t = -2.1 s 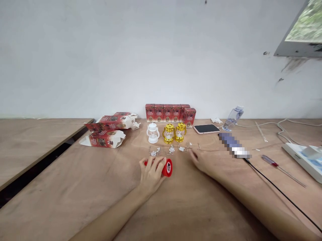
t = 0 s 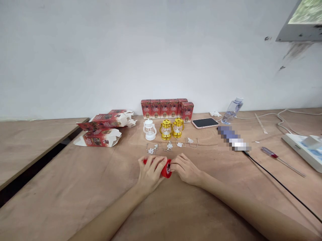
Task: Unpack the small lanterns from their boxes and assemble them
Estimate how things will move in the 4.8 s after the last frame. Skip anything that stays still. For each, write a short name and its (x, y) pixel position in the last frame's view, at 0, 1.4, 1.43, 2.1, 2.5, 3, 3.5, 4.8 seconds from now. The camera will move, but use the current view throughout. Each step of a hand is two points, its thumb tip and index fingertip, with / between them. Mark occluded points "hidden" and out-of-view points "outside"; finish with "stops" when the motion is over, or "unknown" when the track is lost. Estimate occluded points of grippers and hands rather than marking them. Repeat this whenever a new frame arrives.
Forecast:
red mini lantern: (162, 167) (162, 169) (163, 169) (161, 167) (161, 167) (162, 167) (162, 168) (166, 163)
left hand: (167, 168)/(167, 160) (167, 168)/(169, 163) (167, 169)/(169, 163) (167, 167)/(166, 159) (165, 167)/(166, 160) (166, 167)/(166, 160) (167, 168)/(168, 161) (171, 171)/(178, 174)
right hand: (174, 167)/(170, 171) (174, 169)/(171, 172) (174, 170)/(171, 172) (182, 157)/(179, 160) (194, 141)/(193, 142) (181, 157)/(180, 158) (175, 171)/(169, 171) (193, 141)/(193, 141)

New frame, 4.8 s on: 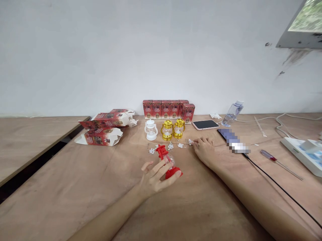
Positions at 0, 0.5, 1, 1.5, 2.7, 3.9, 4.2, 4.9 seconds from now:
red mini lantern: (168, 163) (181, 164) (192, 128) stops
red printed lantern box: (188, 113) (188, 113) (188, 113) (187, 112) (177, 159) (171, 156) (170, 154) (175, 153)
left hand: (173, 171)/(179, 174) (179, 189)/(189, 192) (170, 174)/(180, 173) (170, 175)/(177, 174) (166, 163)/(157, 150) (156, 155)/(155, 150) (155, 153)/(152, 148) (164, 165)/(152, 146)
right hand: (193, 142)/(194, 142) (179, 154)/(177, 149) (190, 123)/(196, 122) (195, 109)/(192, 102) (189, 153)/(185, 153) (193, 151)/(187, 151) (189, 154)/(187, 163) (192, 152)/(191, 154)

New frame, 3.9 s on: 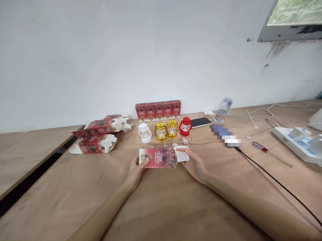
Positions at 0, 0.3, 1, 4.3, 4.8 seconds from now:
red printed lantern box: (160, 158) (159, 155) (164, 155) (121, 194) (126, 188)
left hand: (149, 158)/(149, 153) (148, 156)/(146, 151) (157, 167)/(145, 149) unknown
right hand: (185, 151)/(179, 151) (181, 154)/(181, 163) (184, 151)/(184, 153) (146, 186)/(145, 173) (151, 173)/(161, 167)

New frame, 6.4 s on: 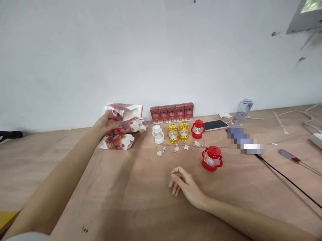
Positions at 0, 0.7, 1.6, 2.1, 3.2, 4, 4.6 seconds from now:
red mini lantern: (212, 159) (210, 158) (176, 156) (172, 155) (174, 161) (167, 157) (166, 157)
thin wire lantern handle: hidden hidden hidden hidden (189, 162) (189, 153) (212, 143)
right hand: (172, 173)/(172, 177) (204, 153)/(204, 141) (186, 154)/(188, 151) (183, 156)/(186, 162) (185, 162)/(185, 166) (193, 148)/(192, 157) (221, 145)/(216, 142)

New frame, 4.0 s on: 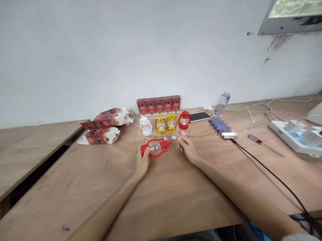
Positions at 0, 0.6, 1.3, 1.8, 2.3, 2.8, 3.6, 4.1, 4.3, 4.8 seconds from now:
black phone in pale case: (199, 116) (199, 116) (199, 116) (199, 116) (199, 113) (205, 94) (200, 112) stops
thin wire lantern handle: (176, 142) (196, 133) (196, 130) stops
left hand: (149, 146)/(148, 150) (148, 146)/(146, 150) (148, 145)/(146, 150) (148, 146)/(146, 150) (148, 145)/(145, 149) (148, 145)/(145, 150) (151, 146)/(147, 148) (153, 150)/(150, 143) stops
right hand: (179, 137)/(179, 146) (204, 134)/(200, 132) (193, 122)/(193, 121) (191, 122)/(192, 118) (197, 115)/(195, 114) (209, 99)/(208, 99) (195, 116)/(193, 116) (191, 122)/(191, 118) (190, 120)/(190, 116) unknown

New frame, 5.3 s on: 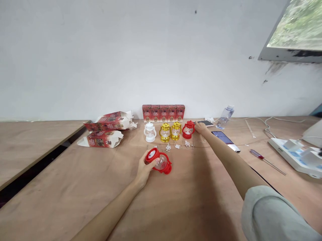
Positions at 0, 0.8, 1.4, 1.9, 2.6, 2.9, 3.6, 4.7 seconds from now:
black phone in pale case: (206, 123) (199, 123) (199, 124) (198, 126) (198, 126) (203, 125) stops
left hand: (160, 158)/(157, 151) (158, 156)/(155, 150) (164, 165)/(161, 153) (161, 163)/(159, 151) (162, 164)/(160, 153) (161, 164)/(162, 153) (164, 165)/(174, 162) (159, 162)/(165, 156)
right hand: (194, 130)/(194, 127) (202, 123)/(200, 118) (203, 127)/(196, 121) (201, 128)/(195, 122) (200, 127)/(195, 122) unknown

